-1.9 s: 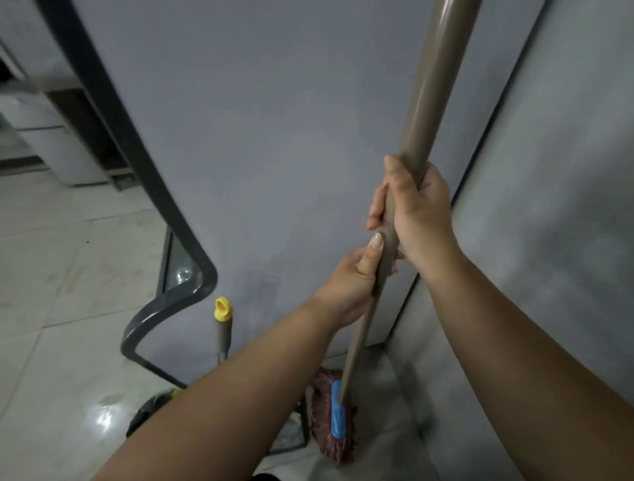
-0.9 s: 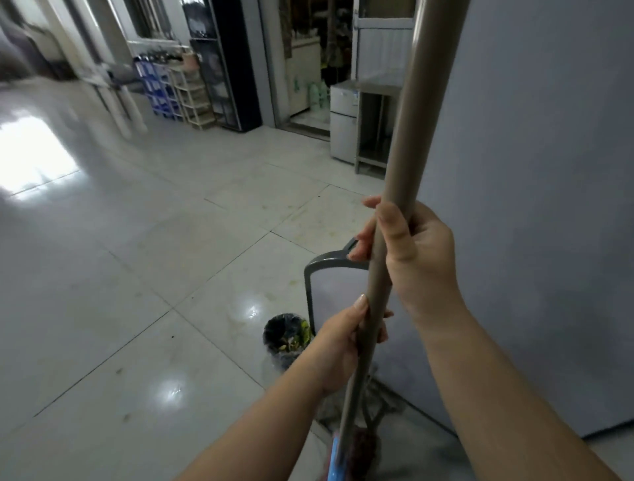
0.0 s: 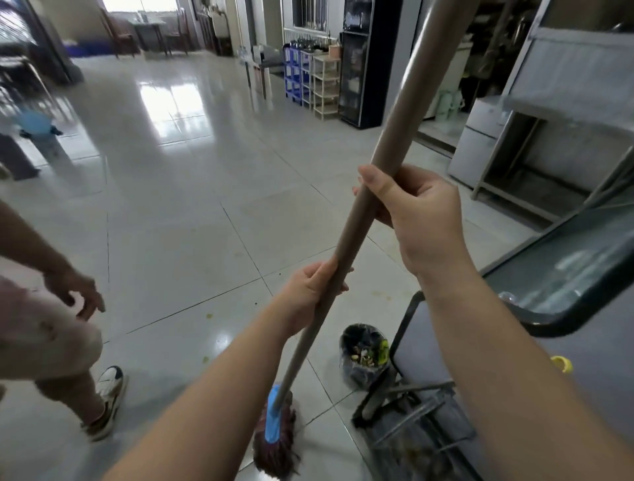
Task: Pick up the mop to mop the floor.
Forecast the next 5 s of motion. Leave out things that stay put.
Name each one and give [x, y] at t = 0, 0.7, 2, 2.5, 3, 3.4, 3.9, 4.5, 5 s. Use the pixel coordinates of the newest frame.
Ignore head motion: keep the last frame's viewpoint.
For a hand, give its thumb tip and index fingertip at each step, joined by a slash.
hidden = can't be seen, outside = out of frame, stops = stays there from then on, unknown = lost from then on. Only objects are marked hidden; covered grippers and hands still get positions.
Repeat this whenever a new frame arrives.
string mop with tan and blue handle: [335, 276] [316, 298] outside outside outside [241, 466] [149, 317] [152, 308] [71, 369]
left hand: [336, 257]/[353, 275] [287, 309]/[323, 313] outside outside outside outside [134, 338]/[125, 373] [140, 320]/[135, 338] [46, 377]/[27, 400]
right hand: [358, 163]/[356, 162] [297, 299]/[307, 295] outside outside outside [240, 451]/[238, 466] [163, 305]/[154, 310] [151, 312]/[140, 318] [81, 373]/[77, 385]

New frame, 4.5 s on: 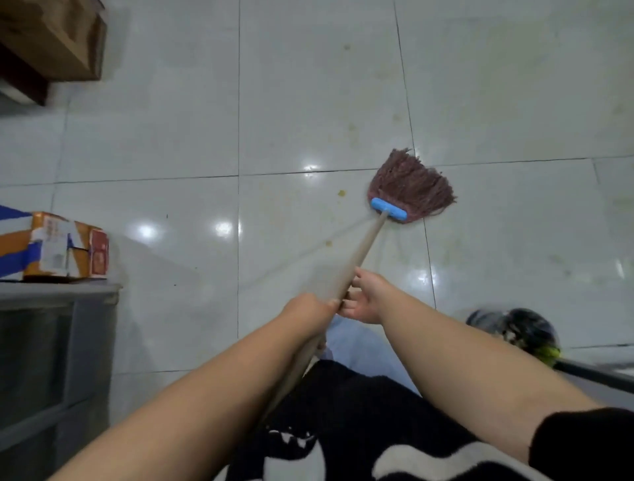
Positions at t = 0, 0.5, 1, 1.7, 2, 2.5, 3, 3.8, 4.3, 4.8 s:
string mop with tan and blue handle: [350, 275] [244, 322] [108, 413] [204, 366] [240, 370] [415, 298] [460, 277] [242, 265] [392, 242] [557, 179]
left hand: [335, 294]/[327, 323] [225, 347]/[210, 386] [77, 448]/outside [167, 459]/[164, 458] [212, 444]/[196, 459] [407, 335]/[391, 346] [450, 297]/[429, 306] [183, 274]/[139, 294] [367, 246]/[339, 265] [579, 167]/[538, 175]
right hand: [342, 270]/[329, 281] [249, 314]/[241, 318] [133, 375]/[104, 407] [212, 338]/[192, 365] [257, 334]/[237, 357] [418, 284]/[403, 292] [461, 272]/[445, 271] [266, 262]/[242, 259] [401, 241]/[387, 239] [543, 190]/[532, 184]

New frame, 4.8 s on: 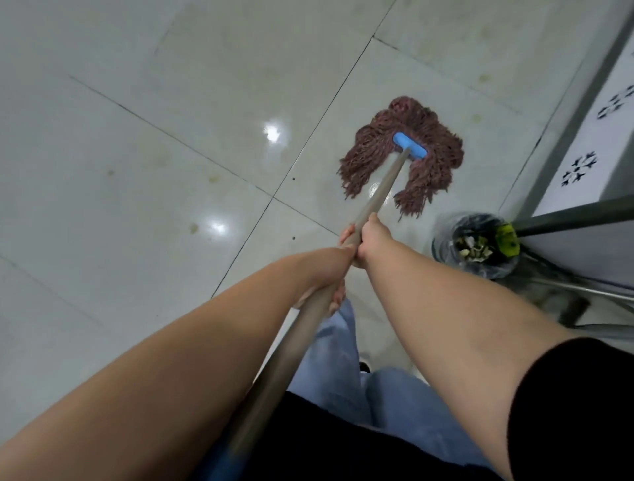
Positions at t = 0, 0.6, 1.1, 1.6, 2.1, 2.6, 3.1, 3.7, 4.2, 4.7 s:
string mop with tan and blue handle: [364, 223] [474, 44] outside outside outside outside outside outside outside outside
left hand: [366, 228]/[346, 282] [485, 31]/[462, 54] outside outside outside outside outside outside outside outside
right hand: [367, 209]/[353, 223] [459, 62]/[451, 63] outside outside outside outside outside outside outside outside

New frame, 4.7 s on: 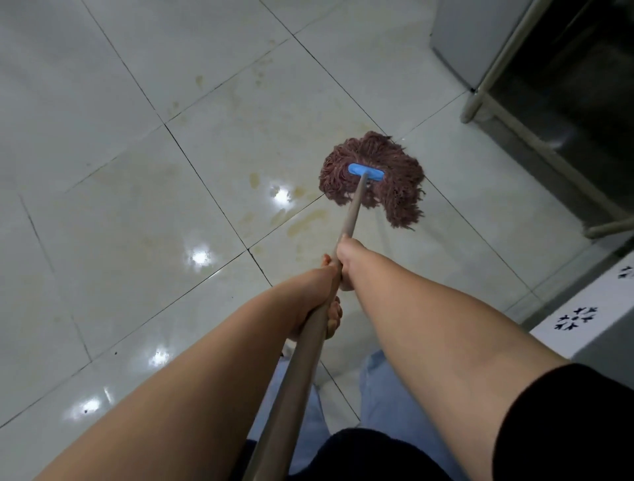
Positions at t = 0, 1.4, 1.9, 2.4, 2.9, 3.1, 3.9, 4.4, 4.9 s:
string mop with tan and blue handle: [343, 246] [432, 308] [482, 303] [566, 229] [529, 164] [500, 128] outside outside outside
left hand: [345, 254]/[337, 301] [431, 289]/[444, 324] [478, 292]/[499, 328] [556, 233]/[566, 245] [511, 165]/[525, 177] [481, 130]/[503, 136] outside outside outside
right hand: [337, 238]/[328, 251] [445, 340]/[440, 372] [516, 345]/[515, 392] [633, 260]/outside [565, 181]/[598, 211] [525, 140]/[550, 166] outside unknown

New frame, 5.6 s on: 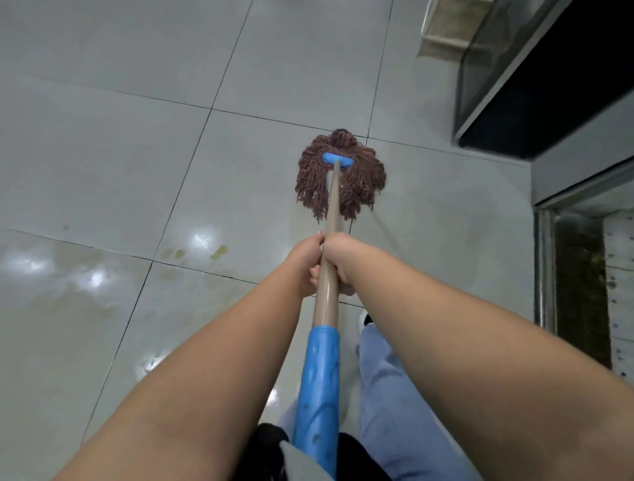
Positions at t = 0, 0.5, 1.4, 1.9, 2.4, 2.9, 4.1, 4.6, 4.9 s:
string mop with tan and blue handle: [333, 228] [321, 231] outside outside [187, 363] [221, 324] [368, 289] [352, 279] [476, 289]
left hand: [323, 233]/[327, 256] [302, 252]/[320, 283] outside outside [190, 404]/[220, 418] [235, 345]/[270, 357] [426, 288]/[460, 276] [408, 274]/[439, 261] [566, 290]/[600, 271]
right hand: [318, 242]/[313, 262] [318, 227]/[315, 259] outside outside [188, 345]/[197, 355] [202, 320]/[217, 323] [338, 295]/[350, 298] [327, 285]/[333, 288] [438, 303]/[446, 305]

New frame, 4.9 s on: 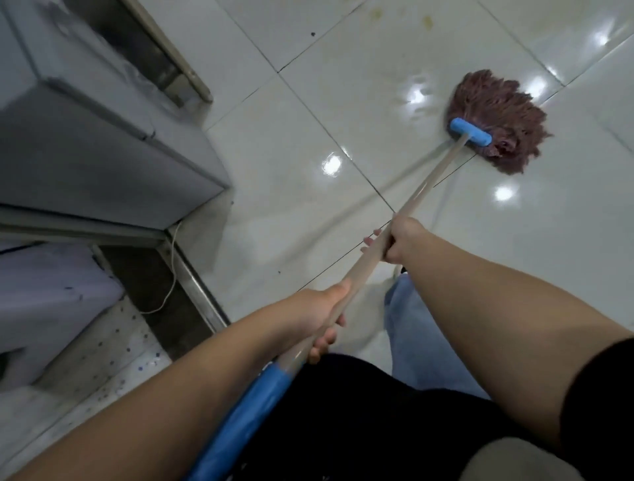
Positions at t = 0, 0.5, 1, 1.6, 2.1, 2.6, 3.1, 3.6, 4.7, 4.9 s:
string mop with tan and blue handle: [392, 230] [248, 328] [391, 235] outside outside outside outside outside outside outside
left hand: [350, 277]/[342, 321] [188, 385]/[166, 436] [356, 270]/[329, 310] outside/[633, 95] outside outside outside outside outside outside
right hand: [386, 216]/[377, 224] [271, 299]/[254, 312] [399, 215]/[388, 224] [612, 75]/[608, 69] outside outside outside outside outside outside

